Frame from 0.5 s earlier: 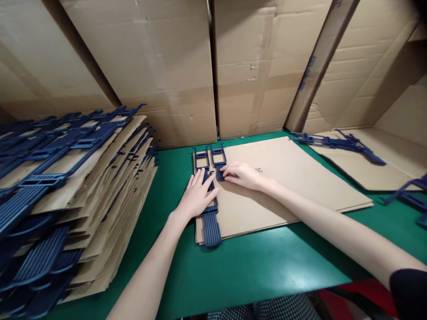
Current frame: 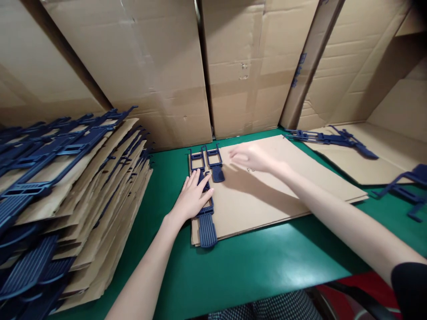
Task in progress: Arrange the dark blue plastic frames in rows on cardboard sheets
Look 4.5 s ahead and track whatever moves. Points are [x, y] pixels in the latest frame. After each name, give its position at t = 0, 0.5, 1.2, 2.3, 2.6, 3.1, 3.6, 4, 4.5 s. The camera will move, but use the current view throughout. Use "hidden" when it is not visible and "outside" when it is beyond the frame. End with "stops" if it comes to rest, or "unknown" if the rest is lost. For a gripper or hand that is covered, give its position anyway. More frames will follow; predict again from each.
dark blue plastic frame with ribbed paddle: [316, 138] [316, 138] [315, 141] [291, 152] [266, 192] [241, 203] [234, 196] [255, 183] [246, 203]

